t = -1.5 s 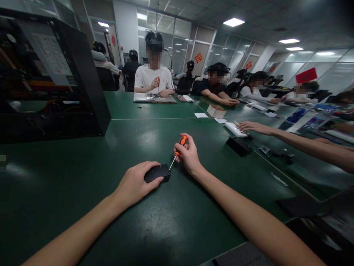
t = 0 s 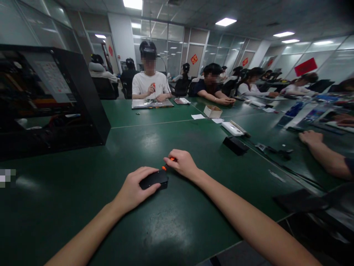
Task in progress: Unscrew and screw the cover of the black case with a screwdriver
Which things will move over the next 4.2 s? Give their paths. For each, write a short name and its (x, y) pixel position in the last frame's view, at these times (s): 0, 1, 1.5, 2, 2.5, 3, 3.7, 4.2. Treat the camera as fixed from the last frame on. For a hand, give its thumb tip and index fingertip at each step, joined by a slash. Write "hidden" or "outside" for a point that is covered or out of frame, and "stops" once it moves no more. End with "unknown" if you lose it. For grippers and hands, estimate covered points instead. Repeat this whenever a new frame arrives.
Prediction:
orange and black screwdriver: (168, 164) (164, 165) (163, 165) (163, 166) stops
black case base with green circuit board: (155, 183) (149, 179) (149, 180) (150, 182) (149, 181) (148, 183) (145, 177) (146, 180)
flat black case cover: (154, 178) (149, 174) (148, 175) (150, 176) (148, 176) (148, 177) (145, 172) (146, 175)
left hand: (159, 184)/(160, 172) (152, 180)/(152, 170) (152, 182)/(152, 169) (153, 183)/(153, 170) (152, 184)/(153, 169) (153, 185)/(155, 170) (149, 181)/(148, 167) (150, 183)/(150, 170)
right hand: (164, 159)/(170, 163) (161, 161)/(169, 166) (162, 158)/(169, 169) (161, 161)/(169, 170) (160, 161)/(166, 167) (159, 167)/(161, 167) (161, 169)/(157, 165) (161, 171)/(156, 168)

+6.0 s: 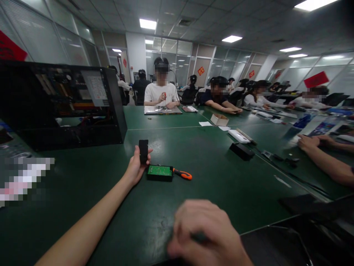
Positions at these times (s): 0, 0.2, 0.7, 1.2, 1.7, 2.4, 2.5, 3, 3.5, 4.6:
black case base with green circuit board: (160, 173) (159, 172) (196, 180) (264, 169) (262, 169) (259, 169) stops
flat black case cover: (143, 151) (144, 152) (146, 153) (149, 154) (165, 161) (171, 174) (184, 166) (264, 163) (264, 166) (261, 165)
left hand: (138, 145)/(152, 151) (139, 145)/(153, 151) (141, 145)/(154, 151) (145, 146)/(157, 153) (165, 167)/(170, 159) (172, 172)/(176, 173) (171, 169)/(175, 172) (171, 169)/(175, 172) (172, 168)/(175, 171) (174, 169)/(176, 173)
right hand: (163, 261)/(163, 261) (156, 182)/(158, 163) (198, 187)/(195, 168) (264, 170)/(267, 162) (260, 170)/(264, 162) (178, 181)/(171, 170) (191, 173)/(183, 162) (274, 170)/(270, 165) (264, 169)/(263, 162) (257, 171)/(258, 162)

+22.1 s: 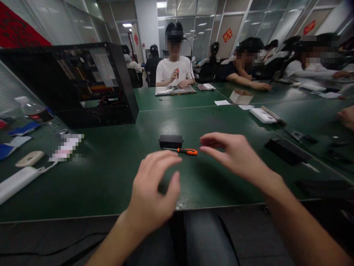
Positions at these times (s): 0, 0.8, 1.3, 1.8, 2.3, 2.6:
orange and black screwdriver: (181, 151) (180, 112) (178, 114) stops
left hand: (173, 158)/(178, 150) (175, 143)/(175, 138) (175, 143)/(176, 138) (175, 146)/(176, 138) stops
right hand: (201, 153)/(199, 145) (172, 109)/(179, 109) (173, 111)/(178, 112) stops

